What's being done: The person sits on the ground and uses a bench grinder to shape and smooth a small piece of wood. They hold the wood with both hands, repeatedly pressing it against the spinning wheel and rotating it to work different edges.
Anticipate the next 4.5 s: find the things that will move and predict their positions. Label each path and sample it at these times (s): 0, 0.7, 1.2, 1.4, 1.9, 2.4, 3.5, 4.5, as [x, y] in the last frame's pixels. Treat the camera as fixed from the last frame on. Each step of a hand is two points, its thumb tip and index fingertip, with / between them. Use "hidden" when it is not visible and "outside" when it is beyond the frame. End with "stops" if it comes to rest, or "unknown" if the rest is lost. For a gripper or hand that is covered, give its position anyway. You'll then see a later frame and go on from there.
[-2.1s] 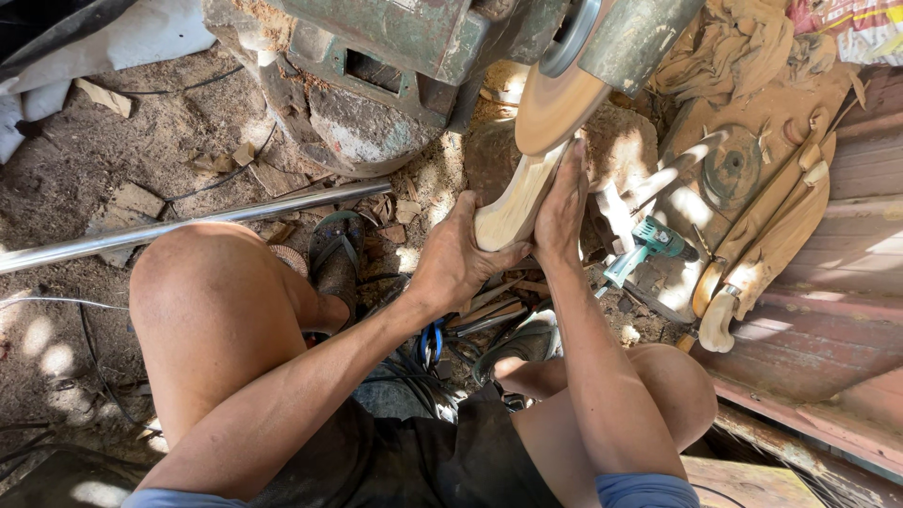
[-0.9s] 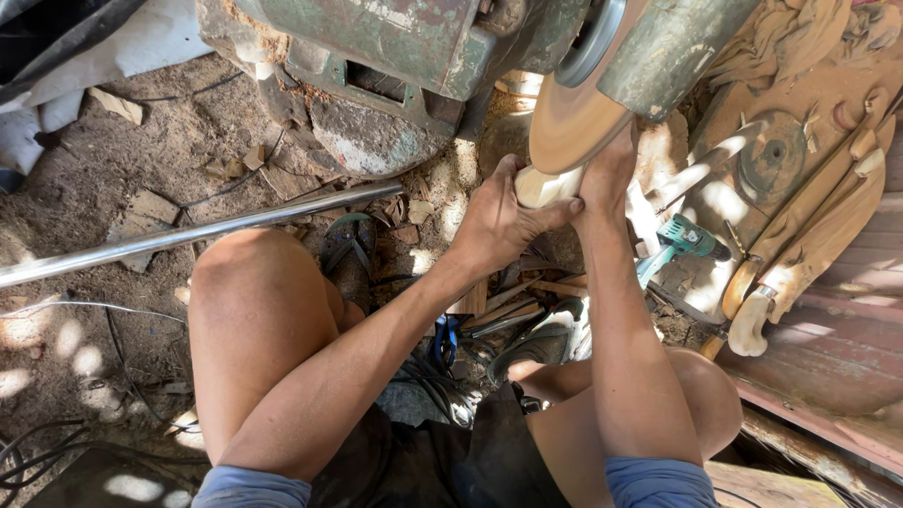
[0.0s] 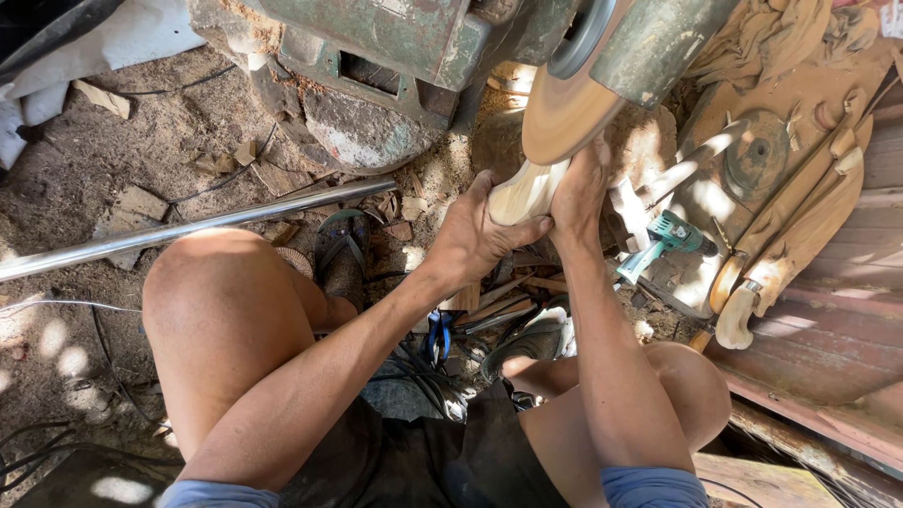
curved pale wooden handle blank: [528, 190] [530, 205] [578, 192] [571, 184] [547, 177] [534, 184] [541, 210] [543, 189]
left hand: [550, 229]/[490, 169] [528, 270]/[485, 205] [564, 275]/[522, 201] [572, 255]/[541, 194] [571, 205]/[515, 147] [556, 217]/[501, 164] [553, 298]/[536, 240] [550, 265]/[542, 209]
right hand: [585, 128]/[558, 118] [589, 164]/[558, 144] [631, 153]/[574, 151] [627, 124]/[574, 131] [612, 100]/[582, 87] [572, 122]/[567, 110] [568, 190]/[573, 135] [579, 151]/[585, 98]

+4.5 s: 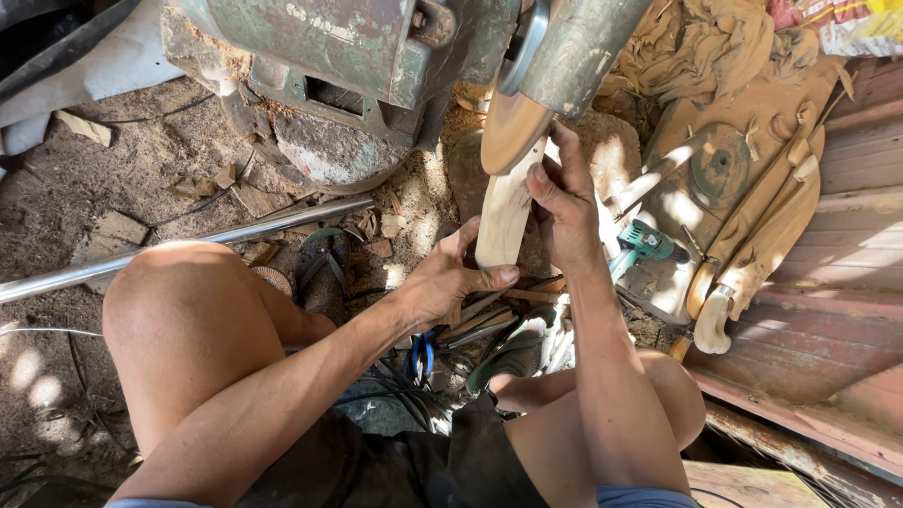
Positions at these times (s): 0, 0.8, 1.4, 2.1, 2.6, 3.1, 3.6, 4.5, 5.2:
curved pale wooden handle blank: [506, 205] [510, 208] [517, 197] [508, 212] [508, 204] [515, 195] [532, 203] [520, 198] [524, 196]
left hand: [515, 276]/[509, 224] [517, 272]/[516, 234] [534, 234]/[532, 209] [512, 283]/[510, 234] [523, 249]/[522, 219] [534, 228]/[529, 210] [546, 248]/[523, 205] [540, 241]/[531, 206] [545, 223]/[535, 203]
right hand: [535, 168]/[540, 119] [544, 163]/[543, 124] [559, 136]/[561, 104] [535, 175]/[537, 135] [550, 145]/[550, 107] [556, 135]/[561, 98] [571, 138]/[569, 106] [564, 118]/[537, 116] [565, 114]/[541, 115]

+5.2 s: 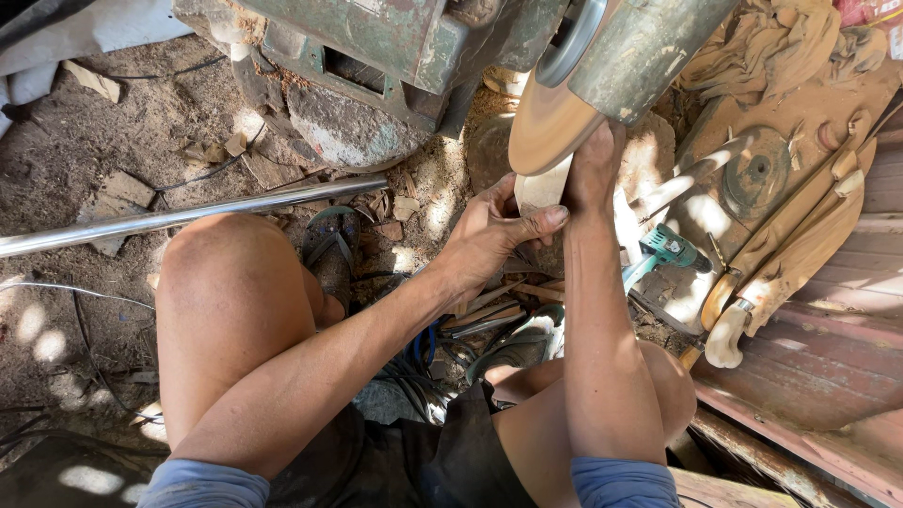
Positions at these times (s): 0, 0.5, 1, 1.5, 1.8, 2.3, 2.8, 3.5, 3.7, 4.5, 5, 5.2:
curved pale wooden handle blank: [542, 188] [534, 190] [544, 189] [545, 187] [543, 188] [541, 187] [548, 183] [541, 185] [538, 190] [549, 186] [561, 177] [603, 187]
left hand: [563, 221]/[553, 197] [553, 240]/[548, 202] [565, 224]/[558, 198] [564, 211]/[559, 187] [563, 216]/[556, 191] [557, 226]/[552, 198] [559, 211]/[559, 182] [554, 224]/[553, 194] [551, 239]/[550, 203] [563, 213]/[558, 191] [572, 208]/[563, 192] [598, 258]/[588, 221]
right hand: [595, 102]/[568, 100] [589, 104]/[571, 97] [597, 105]/[578, 96] [592, 102]/[567, 108] [588, 103]/[569, 101] [592, 97]/[564, 102] [601, 97]/[577, 95] [592, 103]/[572, 106] [591, 101]/[573, 96] [603, 106]/[574, 107] [618, 115]/[586, 111] [630, 137]/[585, 136]

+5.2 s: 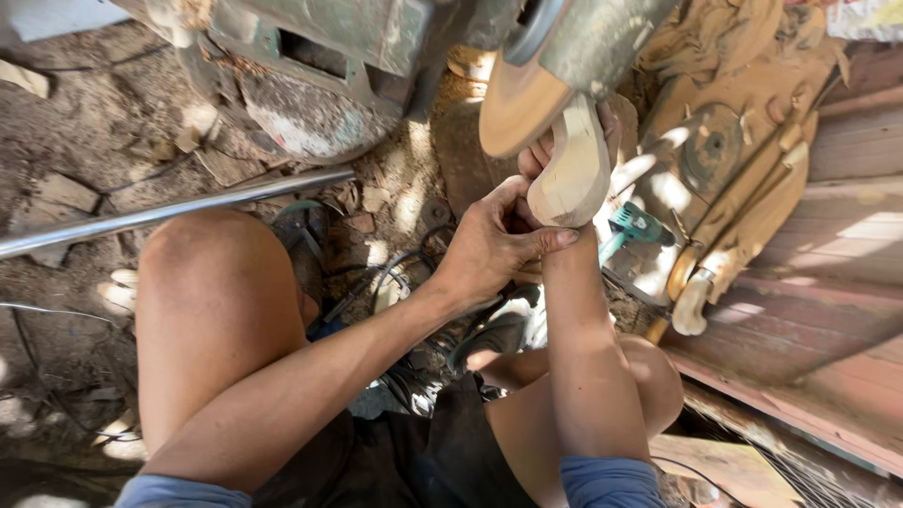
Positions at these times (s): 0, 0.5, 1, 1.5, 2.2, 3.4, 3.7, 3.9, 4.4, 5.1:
curved pale wooden handle blank: [574, 167] [566, 166] [519, 162] [520, 166] [524, 156] [523, 169] [523, 151] [520, 161] [512, 170] [510, 167]
left hand: [573, 236]/[562, 201] [564, 248]/[553, 200] [538, 204]/[534, 186] [540, 184]/[533, 170] [550, 168]/[537, 164] [525, 212]/[512, 200] [530, 192]/[511, 183] [530, 187]/[516, 184] [522, 212]/[505, 201] [534, 197]/[528, 196]
right hand: [599, 118]/[556, 117] [610, 121]/[560, 133] [564, 90]/[534, 96] [563, 90]/[537, 91] [579, 89]/[552, 89] [539, 159]/[536, 118] [543, 132]/[549, 85] [545, 130]/[544, 86] [532, 154]/[535, 105] [546, 110]/[547, 77]

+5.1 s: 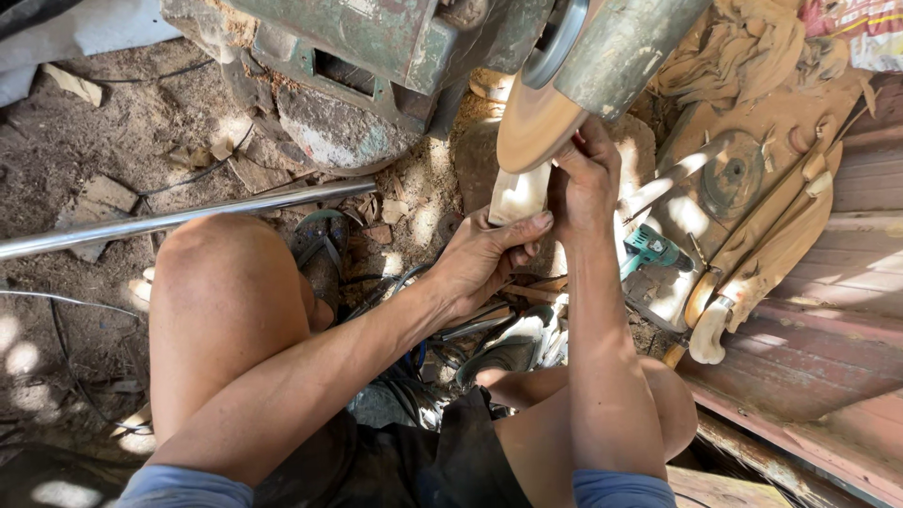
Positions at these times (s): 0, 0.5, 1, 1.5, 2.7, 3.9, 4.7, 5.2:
curved pale wooden handle blank: [521, 190] [531, 176] [545, 164] [529, 173] [539, 211] [517, 184] [518, 187] [526, 189]
left hand: [543, 220]/[538, 219] [561, 186]/[552, 201] [566, 164]/[561, 174] [552, 201]/[544, 213] [461, 220]/[487, 175] [448, 193]/[478, 144] [476, 197]/[490, 168] [516, 231]/[508, 187]
right hand: [557, 135]/[559, 104] [579, 104]/[586, 98] [580, 86]/[574, 86] [558, 120]/[565, 86] [594, 238]/[602, 187] [556, 203]/[565, 153] [555, 194]/[561, 151] [567, 181]/[557, 148]

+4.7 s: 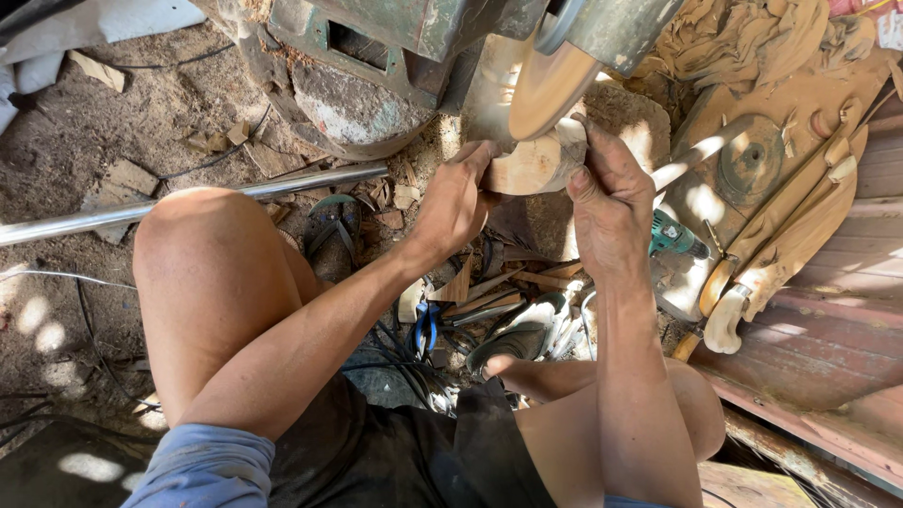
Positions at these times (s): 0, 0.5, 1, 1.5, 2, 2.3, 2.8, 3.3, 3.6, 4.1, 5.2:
curved pale wooden handle blank: [533, 165] [541, 168] [549, 172] [541, 171] [535, 163] [532, 162] [534, 159] [531, 159] [535, 158] [548, 161] [556, 182]
left hand: [490, 178]/[504, 148] [531, 212]/[522, 169] [559, 233]/[550, 193] [485, 209]/[497, 169] [455, 186]/[470, 129] [457, 185]/[472, 142] [457, 180]/[480, 142] [480, 185]/[485, 150] [494, 193]/[501, 157] [553, 210]/[533, 174] [585, 222]/[577, 220]
right hand: [571, 168]/[577, 124] [584, 155]/[573, 121] [584, 141]/[571, 115] [605, 158]/[581, 129] [590, 165]/[575, 134] [595, 159]/[577, 130] [592, 157]/[578, 129] [583, 152]/[574, 127] [585, 148]/[571, 124] [595, 138]/[574, 116] [581, 124]/[563, 123]

